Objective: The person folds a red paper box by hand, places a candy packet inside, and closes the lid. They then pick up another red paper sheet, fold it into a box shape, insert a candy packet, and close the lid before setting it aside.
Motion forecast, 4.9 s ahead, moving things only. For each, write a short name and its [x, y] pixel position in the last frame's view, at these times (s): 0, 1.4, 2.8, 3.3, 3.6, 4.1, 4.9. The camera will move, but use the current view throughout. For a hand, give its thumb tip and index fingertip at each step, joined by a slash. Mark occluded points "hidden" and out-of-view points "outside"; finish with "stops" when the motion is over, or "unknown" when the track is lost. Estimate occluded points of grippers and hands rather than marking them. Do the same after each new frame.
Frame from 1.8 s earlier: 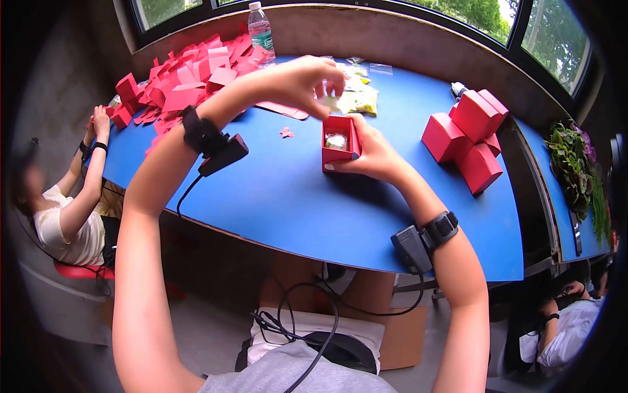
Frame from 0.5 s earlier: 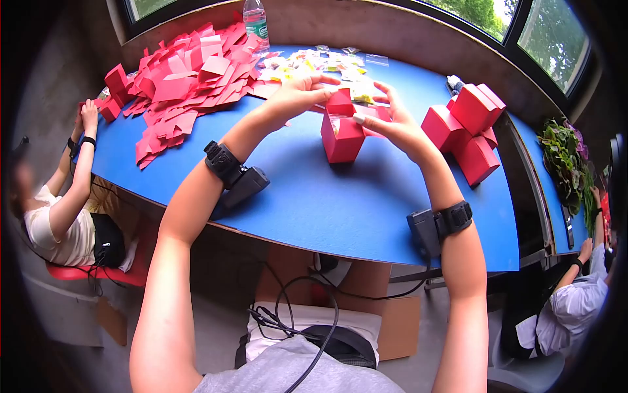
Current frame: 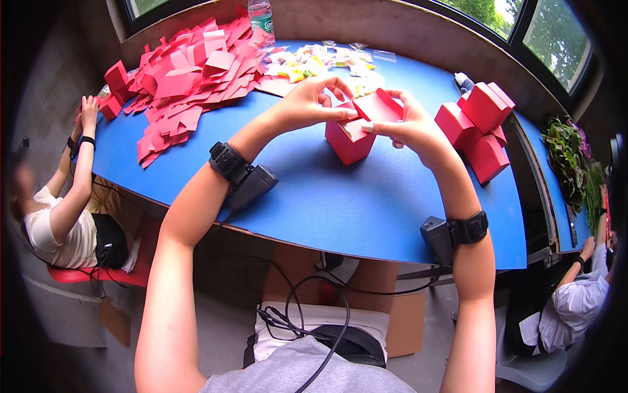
red paper box: [351, 133] [350, 143] [458, 90] [464, 94] stops
left hand: [352, 119]/[349, 108] [354, 131]/[354, 126] [336, 104]/[343, 100] [335, 107]/[344, 101] [333, 107]/[343, 104] [298, 84]/[301, 74] [222, 81]/[212, 75]
right hand: [364, 126]/[385, 93] [358, 165]/[344, 121] [454, 95]/[471, 83] [460, 105]/[466, 78] [460, 104]/[474, 80] [455, 94]/[469, 63] [388, 121]/[388, 109]

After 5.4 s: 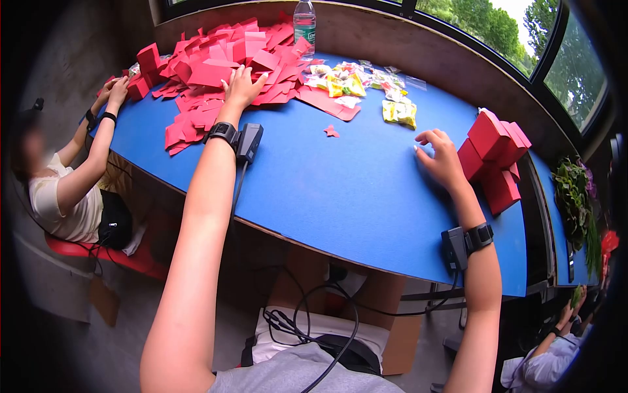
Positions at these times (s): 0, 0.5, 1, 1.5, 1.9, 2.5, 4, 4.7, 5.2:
red paper box blank: [329, 103] [329, 103] [329, 103] [329, 103] [329, 103] [329, 103] [329, 103] [354, 104] [370, 95]
folded red paper piece: hidden [340, 68] [295, 51] [285, 63] [285, 63] [285, 63] hidden hidden hidden
red paper sheet with cutouts: hidden hidden hidden hidden [246, 70] [234, 71] [235, 86] stops
left hand: [264, 76]/[251, 68] [330, 70]/[327, 61] [297, 62]/[280, 45] [289, 82]/[281, 53] [250, 74]/[242, 63] [251, 59]/[246, 58] [309, 105]/[321, 85] [319, 97]/[325, 89] [328, 94]/[326, 92]
right hand: [418, 149]/[419, 141] [411, 147]/[420, 116] [414, 147]/[426, 114] [414, 153]/[419, 126] [415, 154]/[418, 127] [413, 153]/[417, 130] [418, 126]/[412, 117] [411, 131]/[407, 121] [411, 130]/[406, 121]

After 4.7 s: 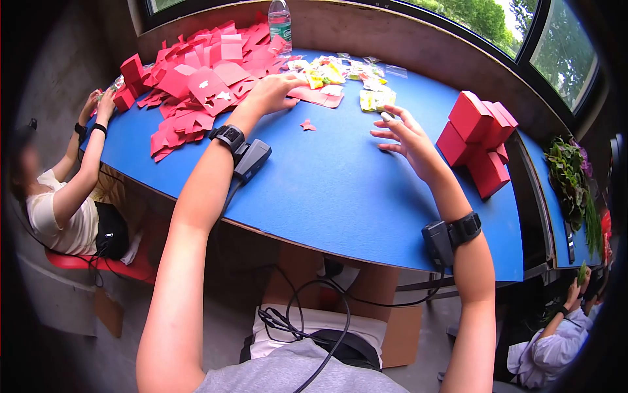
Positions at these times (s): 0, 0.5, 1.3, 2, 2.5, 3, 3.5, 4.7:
red paper box blank: [315, 95] [327, 87] [407, 114] [375, 120] [404, 112] [388, 110] stops
left hand: [295, 92]/[301, 84] [305, 89]/[303, 87] [410, 93]/[408, 105] [374, 91]/[387, 127] [396, 110]/[387, 81] [379, 100]/[387, 100] [378, 97]/[388, 104] [388, 106]/[387, 105]
right hand: [386, 118]/[384, 109] [385, 117]/[382, 109] [439, 95]/[401, 92] [372, 153]/[392, 89] [382, 121]/[408, 103] [369, 134]/[399, 97] [379, 129]/[426, 82] [387, 128]/[416, 96]

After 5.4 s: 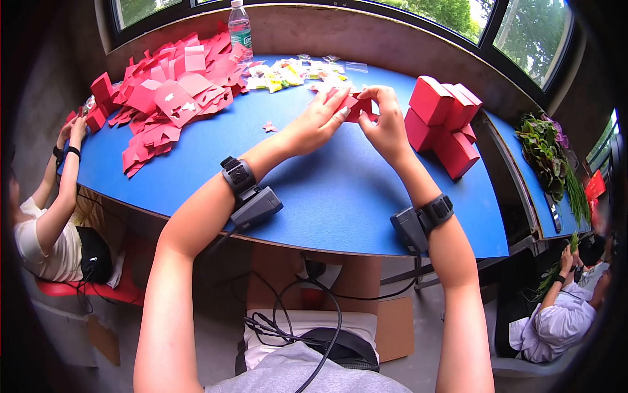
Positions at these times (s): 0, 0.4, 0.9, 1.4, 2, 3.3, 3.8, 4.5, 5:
red paper box blank: [355, 107] [339, 107] [340, 104] [348, 99] [343, 109] [340, 127] [330, 129] [352, 120] [352, 120]
left hand: [346, 114]/[349, 90] [341, 101]/[326, 72] [339, 96]/[338, 75] [352, 127]/[358, 92] [341, 99]/[342, 89] [328, 83]/[346, 85] [321, 72]/[344, 83] [328, 118]/[333, 103] [333, 111]/[335, 104]
right hand: [361, 110]/[365, 96] [349, 115]/[346, 86] [350, 113]/[352, 77] [365, 101]/[376, 76] [361, 94]/[353, 85] [345, 103]/[342, 84] [345, 101]/[328, 96] [345, 109]/[349, 85] [348, 107]/[358, 88]

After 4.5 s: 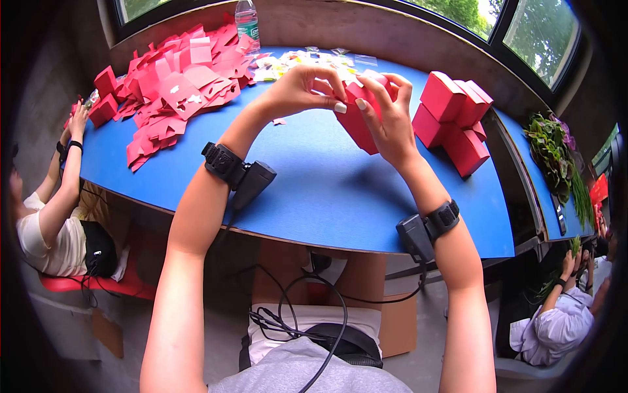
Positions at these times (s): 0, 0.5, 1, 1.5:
left hand: [339, 112]/[344, 97] [344, 105]/[346, 98] [347, 88]/[349, 85] [354, 92]/[344, 56]
right hand: [356, 103]/[361, 78] [360, 101]/[370, 82] [359, 101]/[360, 90] [342, 128]/[355, 91]

